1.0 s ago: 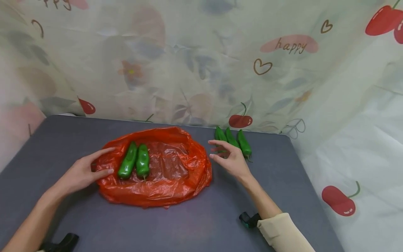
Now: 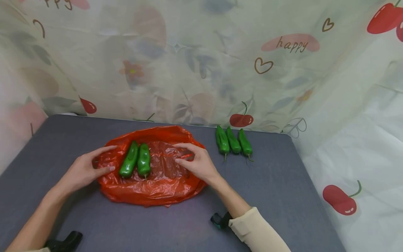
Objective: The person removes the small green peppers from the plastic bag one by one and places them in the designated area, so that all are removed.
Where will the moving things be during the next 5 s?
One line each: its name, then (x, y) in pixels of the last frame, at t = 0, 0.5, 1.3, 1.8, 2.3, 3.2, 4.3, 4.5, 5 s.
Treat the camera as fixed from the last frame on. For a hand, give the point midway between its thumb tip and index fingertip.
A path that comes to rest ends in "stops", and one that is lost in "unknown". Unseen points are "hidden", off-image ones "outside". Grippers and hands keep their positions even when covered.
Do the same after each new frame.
small green pepper: (144, 160) (144, 160) (144, 160) (143, 160) (144, 160) (149, 153) (179, 145) (184, 147) (196, 149)
right hand: (176, 152) (162, 156) (148, 159) (142, 160) (143, 159) (150, 154) (179, 148) (184, 149) (196, 152)

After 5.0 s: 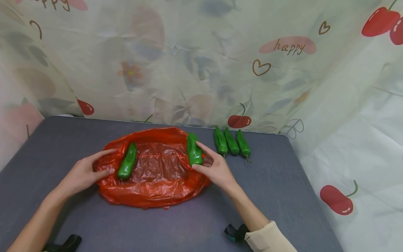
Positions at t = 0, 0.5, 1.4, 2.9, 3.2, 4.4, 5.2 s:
small green pepper: (195, 150) (206, 153) (228, 163) (232, 170) (233, 171) hidden (234, 171)
right hand: (195, 153) (205, 156) (226, 165) (231, 171) (234, 169) (214, 155) (184, 153)

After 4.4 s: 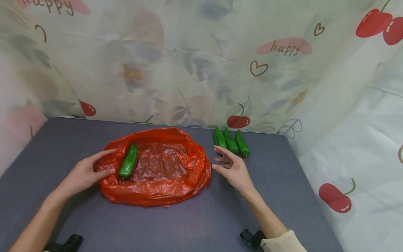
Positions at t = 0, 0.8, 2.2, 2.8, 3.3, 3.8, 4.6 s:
small green pepper: (129, 162) (129, 162) (129, 162) (129, 162) (128, 161) (128, 161) (138, 157)
right hand: (213, 155) (184, 152) (142, 156) (134, 160) (126, 162) (126, 162) (138, 160)

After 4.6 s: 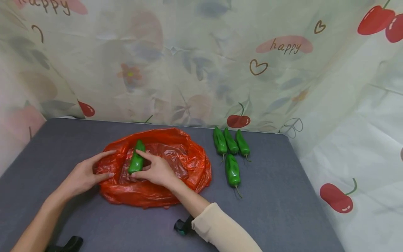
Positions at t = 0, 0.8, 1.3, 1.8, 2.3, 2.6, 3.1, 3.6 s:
small green pepper: (137, 157) (160, 155) (185, 155) (207, 157) (229, 161) (239, 164) (247, 170) (247, 172)
right hand: (137, 161) (162, 158) (186, 159) (207, 160) (229, 164) (239, 167) (245, 174) (246, 175)

